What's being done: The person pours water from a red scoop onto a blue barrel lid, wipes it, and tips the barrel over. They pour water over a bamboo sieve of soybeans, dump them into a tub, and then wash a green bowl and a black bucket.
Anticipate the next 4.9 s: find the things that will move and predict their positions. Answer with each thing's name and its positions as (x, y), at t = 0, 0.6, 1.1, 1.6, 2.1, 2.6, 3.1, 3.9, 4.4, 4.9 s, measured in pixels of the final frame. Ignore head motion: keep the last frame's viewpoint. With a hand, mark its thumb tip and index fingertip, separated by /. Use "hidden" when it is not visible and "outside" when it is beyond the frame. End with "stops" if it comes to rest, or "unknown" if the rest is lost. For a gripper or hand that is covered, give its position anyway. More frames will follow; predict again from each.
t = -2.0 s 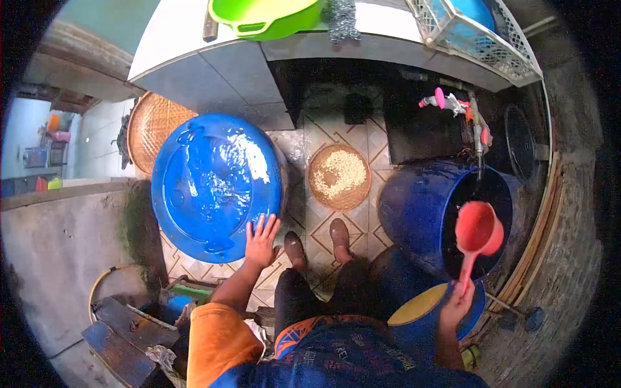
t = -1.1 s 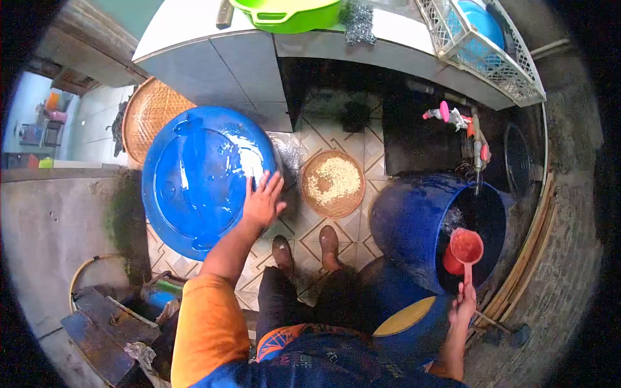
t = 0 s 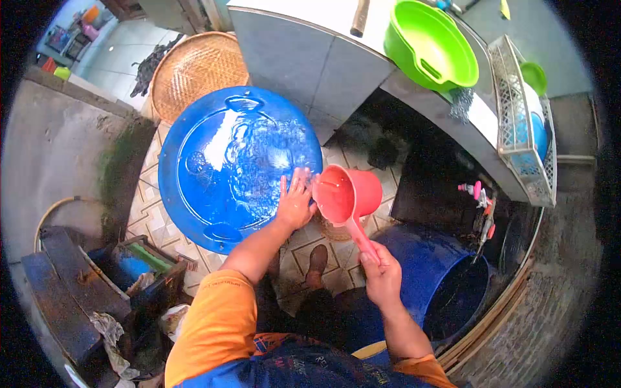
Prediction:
red plastic water scoop: (346, 196) (233, 139) (210, 110) outside outside stops
large bright blue plastic barrel: (239, 169) (239, 169) (239, 175) (238, 171) (237, 171) (233, 189) (227, 192) (226, 192) (232, 191) (200, 219)
left hand: (317, 201)/(312, 173) (219, 161)/(211, 140) (194, 211)/(169, 212) (190, 209)/(166, 218) (193, 208)/(166, 219) (184, 221)/(156, 223) (182, 221)/(153, 222) (181, 219)/(153, 221) (177, 222)/(151, 223) (146, 243)/(133, 241)
right hand: (364, 251)/(364, 241) (248, 202)/(248, 187) (222, 173)/(225, 153) outside (324, 38)/(313, 41) (243, 209)/(238, 180) (202, 117)/(213, 104) (152, 155)/(151, 136) (274, 139)/(284, 140) (224, 224)/(240, 181)

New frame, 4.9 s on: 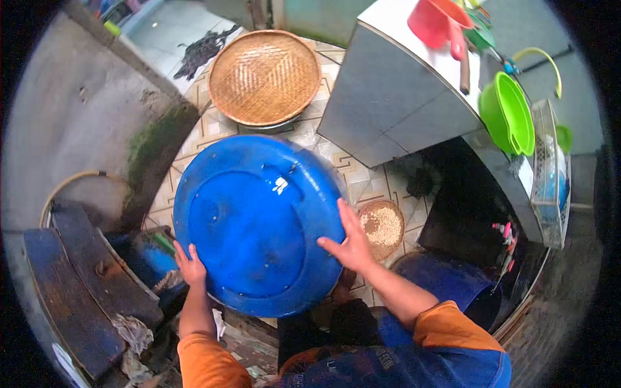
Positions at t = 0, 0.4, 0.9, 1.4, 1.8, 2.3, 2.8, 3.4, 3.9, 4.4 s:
large bright blue plastic barrel: (262, 225) (267, 228) (264, 218) (271, 213) (278, 214) (285, 215) (312, 228) (320, 240) (301, 241) (318, 374)
left hand: (191, 242)/(173, 237) (193, 251)/(177, 253) (183, 233)/(168, 233) (178, 225)/(168, 226) unknown
right hand: (321, 239)/(343, 199) (316, 246)/(341, 209) (306, 250)/(323, 209) (308, 259)/(312, 216) (375, 203)/(377, 214) (376, 209)/(367, 213) (408, 205)/(401, 211) (467, 291)/(465, 293) unknown

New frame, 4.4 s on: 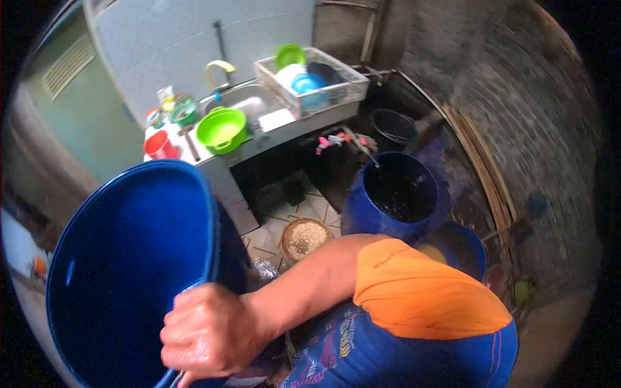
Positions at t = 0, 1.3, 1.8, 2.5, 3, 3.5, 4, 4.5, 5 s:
large bright blue plastic barrel: (141, 272) (487, 166) (499, 137) (501, 148) (487, 150) (461, 158) (457, 158) (457, 165) (457, 165)
left hand: (231, 340)/(242, 321) (374, 248)/(368, 236) (426, 213)/(429, 221) (459, 171)/(469, 190) (447, 167)/(460, 179) (442, 156)/(444, 168) (444, 156)/(438, 160) (437, 175)/(431, 167) (391, 229)/(381, 220)

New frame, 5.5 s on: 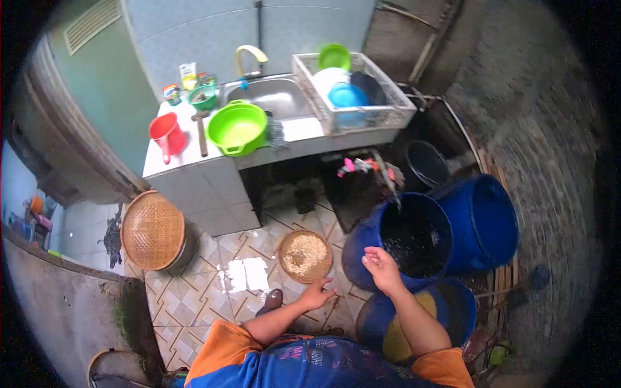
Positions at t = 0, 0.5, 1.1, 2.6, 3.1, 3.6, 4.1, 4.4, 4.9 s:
red plastic water scoop: (167, 134) (167, 134) (192, 192) (412, 238) (409, 248) (317, 262) (329, 245) (326, 232) (333, 254)
left hand: (333, 287)/(327, 276) (200, 256)/(198, 255) (236, 290)/(234, 290) (291, 277)/(285, 281) (288, 273)/(289, 278) (299, 259)/(304, 263) (322, 253)/(325, 254) (321, 234)/(325, 235) (289, 270)/(279, 271)
right hand: (362, 257)/(365, 249) (169, 156)/(178, 165) (223, 233)/(220, 228) (432, 255)/(427, 255) (429, 292)/(426, 289) (325, 280)/(326, 280) (328, 265)/(331, 259) (328, 256)/(330, 253) (332, 280)/(334, 275)

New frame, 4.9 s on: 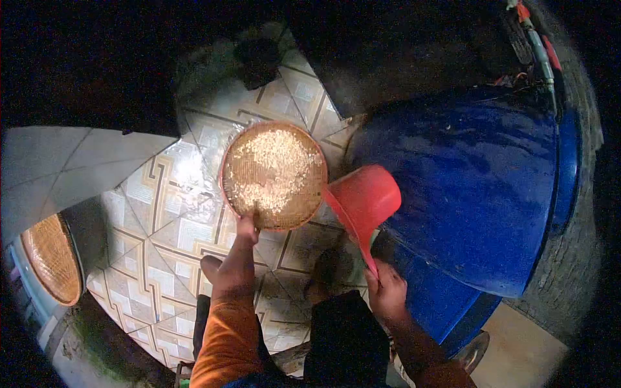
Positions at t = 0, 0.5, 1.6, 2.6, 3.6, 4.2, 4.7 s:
red plastic water scoop: (363, 201) (399, 266) (557, 210) hidden hidden hidden (505, 197)
round bamboo sieve with soybeans: (274, 176) (263, 200) (304, 318) hidden outside outside outside
left hand: (251, 203)/(234, 205) (235, 231)/(243, 226) outside unknown
right hand: (369, 269)/(371, 256) (410, 345)/(414, 330) (557, 240)/(550, 237) unknown

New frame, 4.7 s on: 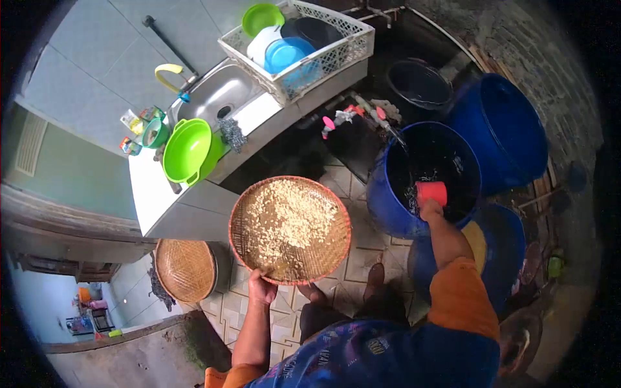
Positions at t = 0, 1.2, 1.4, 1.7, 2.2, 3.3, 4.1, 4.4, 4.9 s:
red plastic water scoop: (431, 194) (304, 212) (319, 201) (318, 183) (313, 176) (427, 186) (428, 207) stops
round bamboo sieve with soybeans: (290, 230) (286, 210) (279, 216) (285, 232) (285, 236) (286, 249) (308, 245) (300, 245) (294, 253)
left hand: (264, 265)/(269, 250) (269, 241)/(274, 229) (259, 251)/(265, 237) (259, 269)/(267, 252) (260, 272)/(270, 256) (262, 280)/(267, 263) (250, 262)/(262, 249) (245, 257)/(256, 241) (241, 258)/(253, 237)
right hand: (421, 199)/(425, 198) (328, 242)/(329, 232) (336, 234)/(341, 227) (332, 212)/(342, 208) (337, 215)/(340, 208) (438, 193)/(431, 197) (371, 228)/(365, 228) (365, 238)/(363, 233) (364, 276)/(376, 258)

